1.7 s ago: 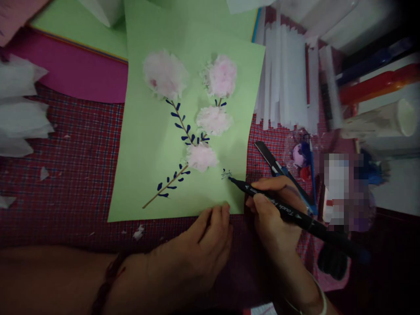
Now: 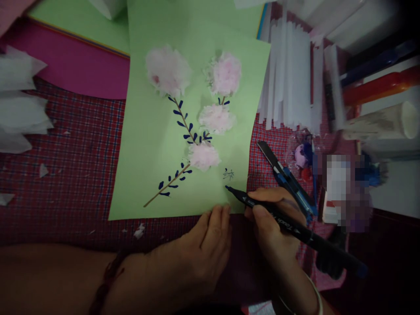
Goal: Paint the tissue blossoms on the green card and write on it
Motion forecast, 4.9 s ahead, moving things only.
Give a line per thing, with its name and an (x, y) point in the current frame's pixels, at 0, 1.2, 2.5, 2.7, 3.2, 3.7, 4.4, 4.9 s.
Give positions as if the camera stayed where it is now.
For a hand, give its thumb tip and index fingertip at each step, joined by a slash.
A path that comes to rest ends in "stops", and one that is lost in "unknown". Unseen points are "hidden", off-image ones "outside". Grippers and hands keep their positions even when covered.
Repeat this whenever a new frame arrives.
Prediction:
black marker pen with blue end: (295, 229) (297, 230) (298, 235) (296, 235) (297, 233) (299, 233) (304, 239) (302, 234)
right hand: (255, 202)/(250, 201) (253, 203)/(251, 203) (257, 206)/(256, 205) (256, 205)/(254, 206) (256, 202)/(256, 202) (257, 205)/(255, 207) (258, 206)/(257, 208) (261, 203)/(260, 203)

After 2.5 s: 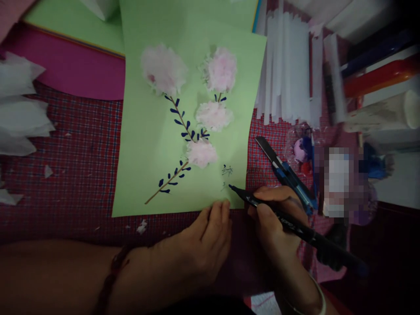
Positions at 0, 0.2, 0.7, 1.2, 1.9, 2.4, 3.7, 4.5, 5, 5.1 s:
black marker pen with blue end: (297, 227) (294, 228) (295, 226) (297, 226) (302, 231) (300, 227) (301, 241) stops
right hand: (256, 201)/(255, 200) (255, 200)/(253, 200) (255, 197)/(255, 197) (256, 200)/(254, 202) (257, 201)/(256, 202) (260, 198)/(259, 198) (249, 205)/(250, 210) (251, 205)/(251, 211) (246, 209)/(247, 215) (247, 208)/(248, 214)

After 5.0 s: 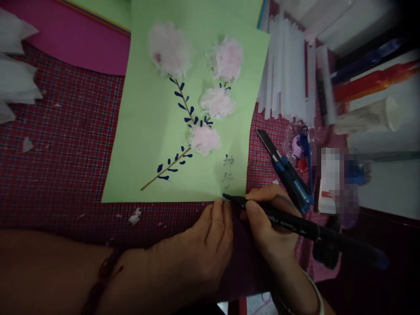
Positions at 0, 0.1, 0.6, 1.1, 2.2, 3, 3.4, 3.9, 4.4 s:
green card with pink tissue blossoms: (188, 107) (187, 105) (190, 108) (189, 112) (196, 120) (191, 136) (201, 114) outside (171, 61)
black marker pen with blue end: (304, 227) (307, 227) (308, 225) (300, 222) (296, 217) (321, 177) (330, 165) (337, 174) (316, 197)
left hand: (226, 252)/(236, 221) (226, 254)/(236, 221) (220, 249)/(232, 222) (219, 245)/(231, 221) (215, 242)/(228, 222) (129, 132)/(136, 103) (114, 43)/(145, 58) (73, 19)/(106, 40) (102, 54)/(116, 54)
right hand: (248, 198)/(250, 204) (249, 198)/(251, 204) (255, 195)/(255, 204) (253, 194)/(253, 206) (271, 198)/(274, 182) (275, 173)/(276, 142) (318, 158)/(296, 133) (336, 165)/(317, 139) (298, 171)/(299, 147)

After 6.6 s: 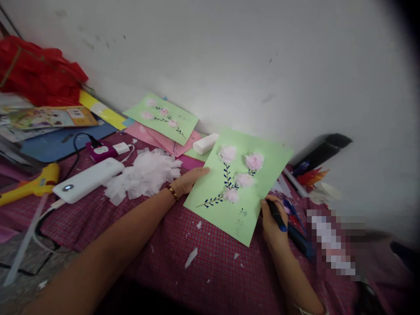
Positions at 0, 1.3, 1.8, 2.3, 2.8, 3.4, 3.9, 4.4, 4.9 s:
green card with pink tissue blossoms: (236, 179) (231, 177) (229, 180) (231, 180) (232, 181) (233, 184) (233, 186) stops
left hand: (210, 169)/(215, 176) (212, 176)/(211, 182) (209, 169)/(213, 166) (209, 168)/(213, 166) (209, 168)/(213, 167) (211, 169)/(214, 170) (211, 170)/(215, 170) (213, 173)/(216, 172) (214, 179)/(217, 177)

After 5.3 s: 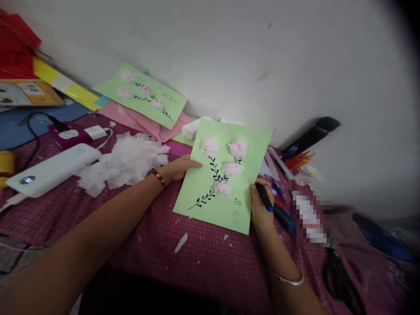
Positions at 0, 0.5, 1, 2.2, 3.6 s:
green card with pink tissue blossoms: (222, 173) (218, 160) (215, 155) (215, 163) (206, 155)
black marker pen with blue end: (264, 197) (265, 196) (265, 196) (261, 197) (273, 193)
left hand: (202, 167)/(206, 165) (197, 162)/(204, 157) (195, 159)/(201, 154) (199, 161)/(202, 159) (185, 147)/(189, 144)

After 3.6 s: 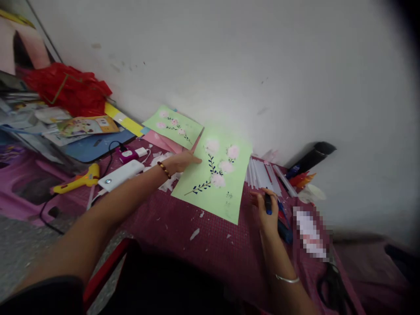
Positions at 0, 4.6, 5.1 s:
green card with pink tissue blossoms: (215, 171) (161, 87) hidden
black marker pen with blue end: (268, 203) (212, 149) (212, 151)
left hand: (201, 165)/(204, 163) (148, 91)/(149, 87) unknown
right hand: (259, 195)/(262, 190) (209, 146)/(208, 143) (207, 150)/(207, 148)

